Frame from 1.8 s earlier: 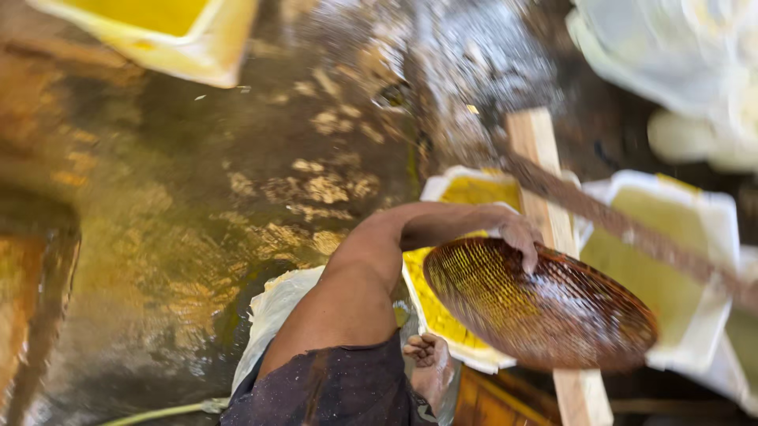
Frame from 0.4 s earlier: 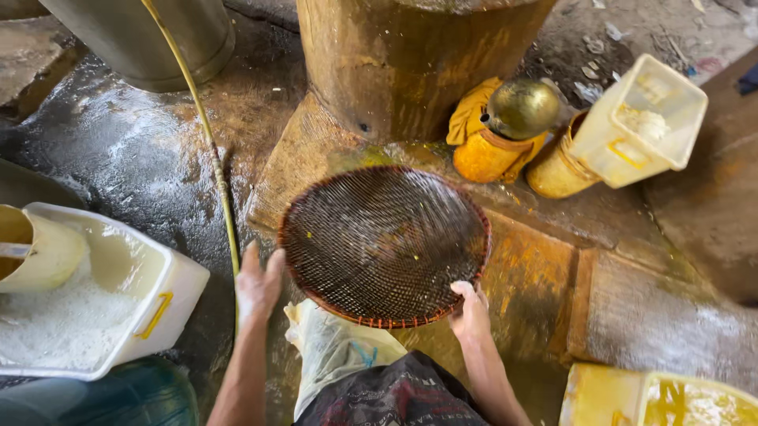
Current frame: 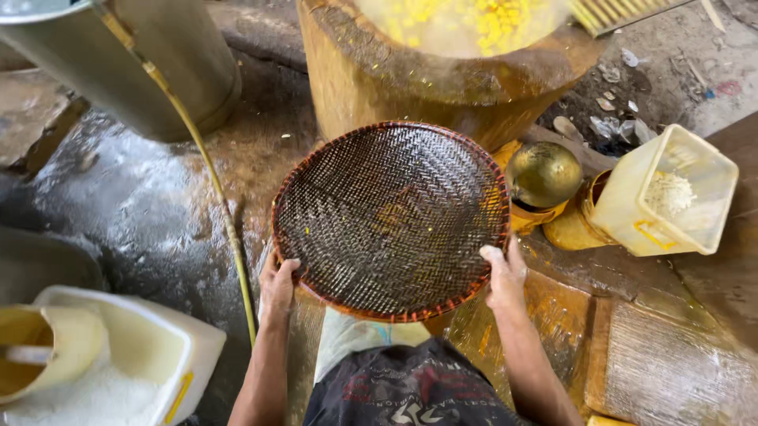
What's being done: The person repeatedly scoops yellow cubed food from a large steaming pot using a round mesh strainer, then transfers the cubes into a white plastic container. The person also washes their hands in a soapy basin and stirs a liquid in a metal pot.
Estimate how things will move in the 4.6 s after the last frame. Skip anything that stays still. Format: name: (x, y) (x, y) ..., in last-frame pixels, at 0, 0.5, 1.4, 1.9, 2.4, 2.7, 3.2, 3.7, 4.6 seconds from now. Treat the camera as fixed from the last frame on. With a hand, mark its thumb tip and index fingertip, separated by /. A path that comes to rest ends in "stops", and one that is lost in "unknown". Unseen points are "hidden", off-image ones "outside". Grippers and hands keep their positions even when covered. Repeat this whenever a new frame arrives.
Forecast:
round woven mesh strainer: (391, 220) (416, 81) outside (502, 8) (450, 21) (451, 12) outside (430, 3) (443, 83)
left hand: (294, 261)/(292, 245) (326, 51)/(324, 45) (473, 65)/(474, 73) (427, 48)/(429, 54) (400, 10)/(392, 13) (402, 4)/(396, 6) (403, 0)/outside (379, 11)/(373, 5) (361, 104)/(356, 94)
right hand: (486, 252)/(498, 227) (509, 150)/(527, 131) outside outside (504, 43)/(504, 47) (504, 35)/(508, 43) (507, 14)/(511, 25) (489, 31)/(488, 34) (518, 153)/(519, 152)

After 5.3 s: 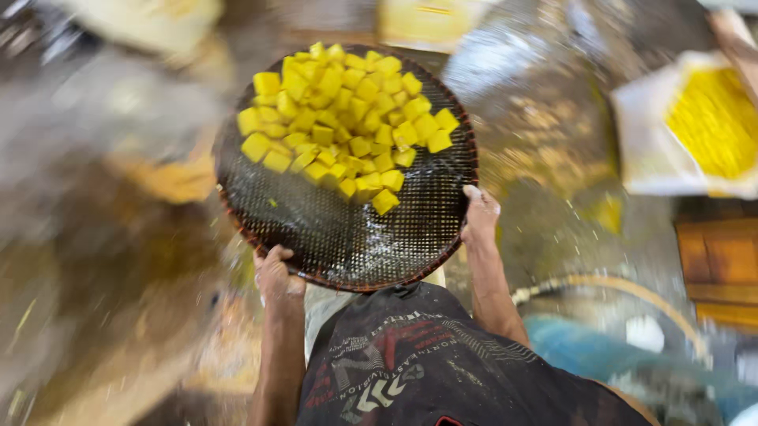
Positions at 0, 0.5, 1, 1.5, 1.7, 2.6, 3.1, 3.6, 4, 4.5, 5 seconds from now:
round woven mesh strainer: (346, 168) (565, 183) (670, 180) (695, 158) (707, 154) outside outside (626, 37) (479, 55) (308, 252) (181, 357)
left hand: (289, 252)/(265, 230) (488, 187)/(486, 166) (623, 141)/(629, 131) (670, 122)/(667, 115) (690, 117)/(686, 113) (753, 84)/(727, 86) (718, 55)/(707, 77) (556, 111)/(540, 112) (463, 143)/(451, 144) (389, 288)/(375, 304) (259, 417)/outside
right hand: (467, 188)/(465, 185) (628, 266)/(627, 263) (692, 254)/(690, 256) (725, 214)/(716, 226) (733, 207)/(720, 217) outside outside (696, 3)/outside outside (322, 151)/(303, 150) (226, 237)/(201, 230)

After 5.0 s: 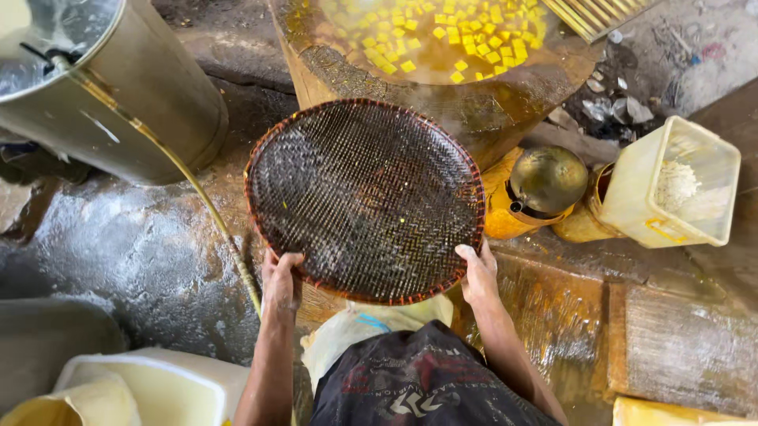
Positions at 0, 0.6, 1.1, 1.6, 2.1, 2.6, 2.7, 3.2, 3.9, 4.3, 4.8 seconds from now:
round woven mesh strainer: (365, 201) (393, 1) (418, 7) (439, 32) (449, 38) (469, 33) (473, 31) (489, 16) (453, 44) (432, 15) (415, 2)
left hand: (299, 256)/(290, 241) outside outside outside outside (428, 22)/(425, 12) (432, 26)/(428, 15) (445, 35)/(445, 36) (409, 54)/(405, 60) (391, 30)/(389, 36) (369, 22)/(361, 14)
right hand: (459, 248)/(466, 227) (441, 118)/(443, 109) (412, 95)/(403, 93) (408, 105)/(403, 102) (441, 105)/(439, 109) (484, 84)/(496, 97) (493, 83)/(506, 91) (525, 43)/(538, 39) (513, 62)/(518, 74) (496, 21)/(502, 34) (477, 18)/(480, 29)

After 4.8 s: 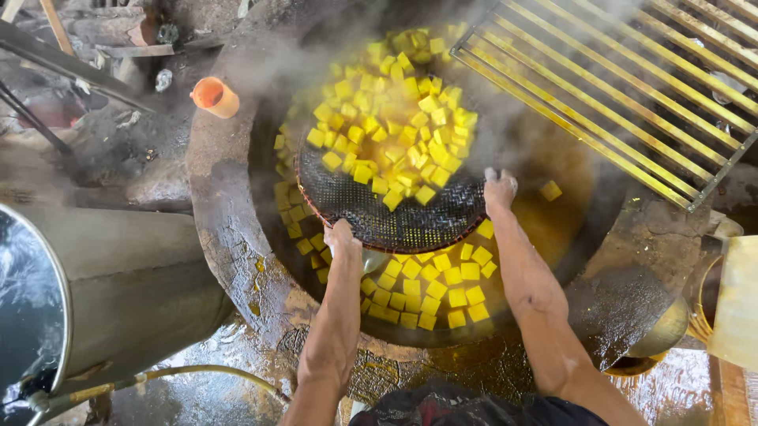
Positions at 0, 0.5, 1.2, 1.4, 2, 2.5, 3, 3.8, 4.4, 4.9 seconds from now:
round woven mesh strainer: (397, 163) (399, 252) (544, 397) outside outside outside outside outside outside outside
left hand: (347, 219)/(332, 202) (347, 317)/(332, 307) outside/(414, 415) outside outside outside outside outside outside outside
right hand: (489, 159)/(495, 164) (506, 254)/(505, 257) outside outside outside outside outside outside outside outside

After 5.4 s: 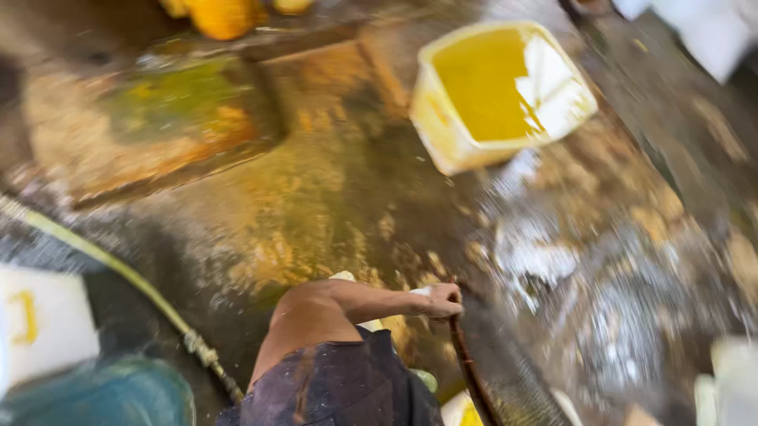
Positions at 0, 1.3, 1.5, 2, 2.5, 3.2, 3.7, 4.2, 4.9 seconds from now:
round woven mesh strainer: (503, 373) outside outside outside outside outside outside outside outside
left hand: (464, 314)/(458, 305) (6, 126)/outside outside outside outside outside outside outside outside

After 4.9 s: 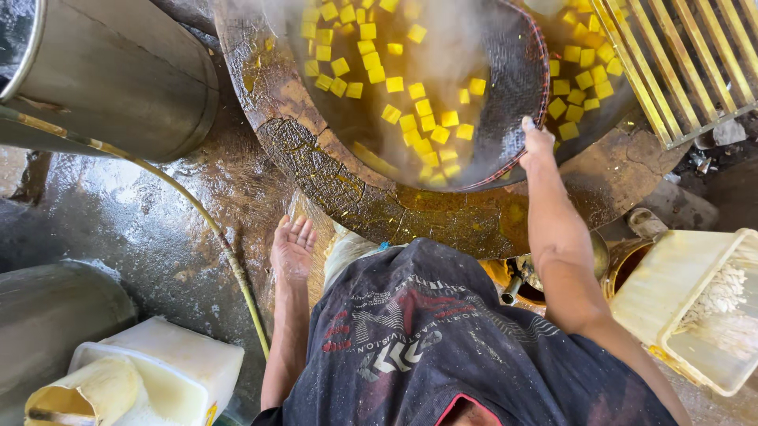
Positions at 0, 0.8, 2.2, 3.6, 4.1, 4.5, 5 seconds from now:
round woven mesh strainer: (456, 95) (467, 76) (428, 100) (428, 94) (462, 153) (502, 306) outside
left hand: (284, 224)/(286, 214) (302, 217)/(301, 206) (378, 155)/(371, 145) (366, 151)/(359, 139) (376, 215)/(373, 203) (384, 292)/(397, 274) (398, 415)/(417, 413)
right hand: (522, 109)/(520, 109) (527, 101)/(534, 99) (503, 87)/(517, 102) (532, 107)/(527, 111) (569, 208)/(565, 209) (526, 419)/(524, 412) outside

